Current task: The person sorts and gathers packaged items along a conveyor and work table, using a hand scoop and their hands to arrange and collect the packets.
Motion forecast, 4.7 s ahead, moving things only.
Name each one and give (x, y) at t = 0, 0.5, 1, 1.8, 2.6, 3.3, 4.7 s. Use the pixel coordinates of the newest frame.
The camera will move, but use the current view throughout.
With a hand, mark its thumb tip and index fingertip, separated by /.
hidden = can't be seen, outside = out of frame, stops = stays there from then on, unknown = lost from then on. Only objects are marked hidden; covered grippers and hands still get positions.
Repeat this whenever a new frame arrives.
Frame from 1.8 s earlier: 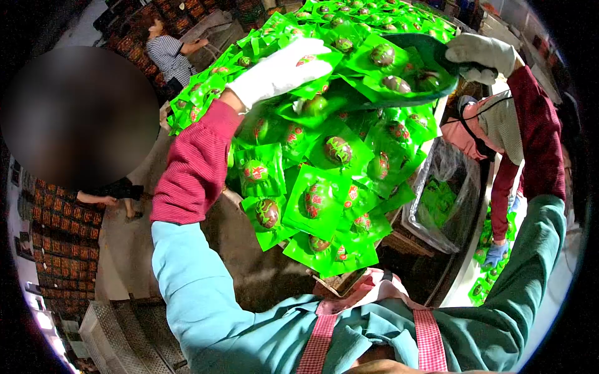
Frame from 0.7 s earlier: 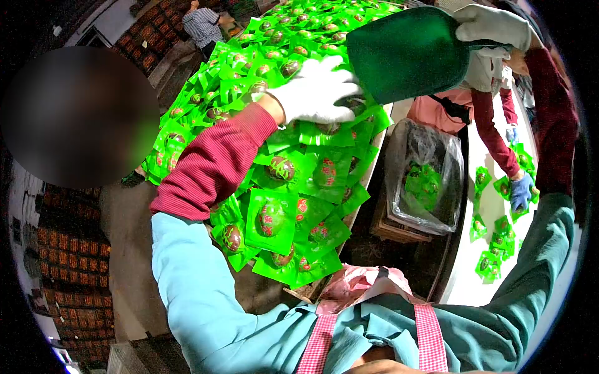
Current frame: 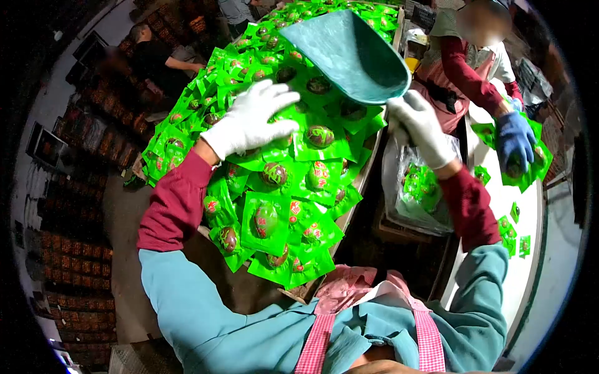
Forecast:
dark green plastic scoop: (351, 58) (336, 41) (373, 93) (450, 167) (407, 172) (399, 151) (437, 159)
green snack packet: hidden hidden (277, 135) (277, 109) hidden hidden hidden
left hand: (290, 127)/(293, 96) (263, 124)/(270, 88) (245, 136)/(255, 118) (251, 94)/(247, 83) (178, 137)/(165, 126) (149, 125)/(150, 124) (231, 147)/(227, 130)
right hand: (392, 94)/(396, 101) (363, 94)/(375, 90) (401, 169)/(402, 160) (454, 238)/(455, 236) (424, 238)/(425, 235) (415, 231)/(415, 224) (439, 238)/(445, 223)

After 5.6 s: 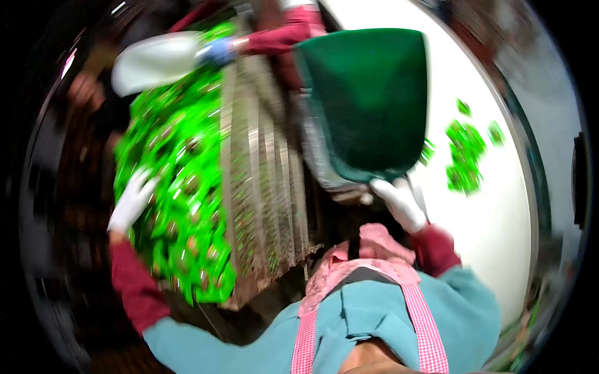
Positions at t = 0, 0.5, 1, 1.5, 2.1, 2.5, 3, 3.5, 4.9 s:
dark green plastic scoop: (365, 105) (478, 185) (458, 148) (461, 88) (439, 126) (480, 157) (503, 189) (468, 348) (518, 318)
left hand: (152, 186)/(151, 172) (310, 59)/(319, 39) (403, 105)/(397, 88) (409, 83)/(402, 72) (422, 107)/(415, 98) (432, 125)/(430, 115) (441, 138)/(440, 128) (447, 171)/(444, 154) (454, 214)/(455, 201)
right hand: (374, 177)/(371, 179) (456, 215)/(462, 219) (460, 186)/(470, 182) (473, 114)/(478, 110) (457, 153)/(459, 147) (479, 197)/(482, 196) (478, 216)/(473, 219) (447, 356)/(447, 364) (494, 319)/(495, 321)

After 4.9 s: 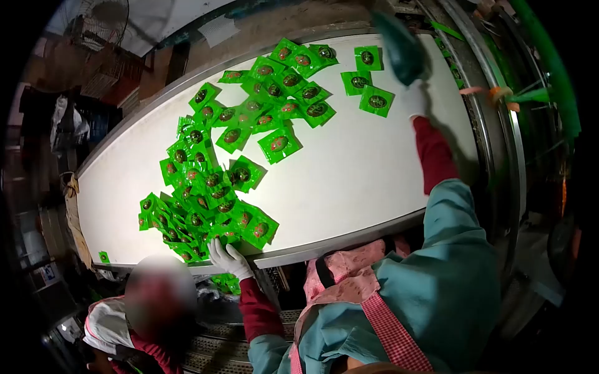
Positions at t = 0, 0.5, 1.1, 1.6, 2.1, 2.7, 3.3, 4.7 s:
dark green plastic scoop: (401, 49) (301, 118) (295, 52) (228, 136) (265, 192) (289, 207) (256, 211) outside
bunch of green packets: hidden hidden hidden (267, 198) (267, 198) (270, 204) (255, 188) outside
left hand: (228, 244)/(216, 239) (227, 243)/(215, 238) (226, 244)/(213, 238) (227, 243)/(206, 243) (209, 229)/(190, 228) (226, 213)/(203, 210) (222, 201)/(205, 195) outside
right hand: (396, 99)/(400, 94) (344, 150)/(345, 130) (319, 75)/(331, 72) (258, 156)/(278, 147) (315, 200)/(315, 188) (311, 210)/(327, 213) (265, 211)/(271, 213) outside

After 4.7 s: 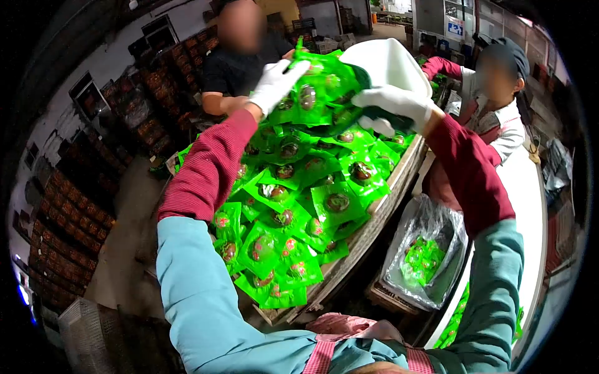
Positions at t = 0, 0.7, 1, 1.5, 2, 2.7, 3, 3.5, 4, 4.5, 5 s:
dark green plastic scoop: (350, 95) (325, 75) (475, 230) (513, 353) (511, 303) outside (460, 344) (467, 328) (468, 328) (473, 337) (477, 339)
bunch of green packets: hidden hidden (473, 316) (473, 316) (473, 316) (473, 316) (474, 321) (475, 322) (476, 323) (484, 330) (492, 327)
left hand: (304, 68)/(299, 66) (274, 108)/(278, 95) (359, 112)/(372, 100) (480, 254)/(485, 247) (495, 259)/(491, 251) (490, 291)/(495, 278) (488, 297)/(493, 284) (485, 304)/(488, 297) (488, 312)/(492, 305) (498, 321)/(496, 316) (506, 321)/(504, 315)
right hand: (356, 102)/(368, 120) (363, 122)/(371, 89) (462, 286)/(485, 272) (498, 363)/(501, 370) (495, 326)/(508, 324) outside (455, 358)/(448, 363) (462, 337)/(456, 338) (464, 336)/(458, 336) (466, 348)/(461, 349) (469, 352)/(463, 355)

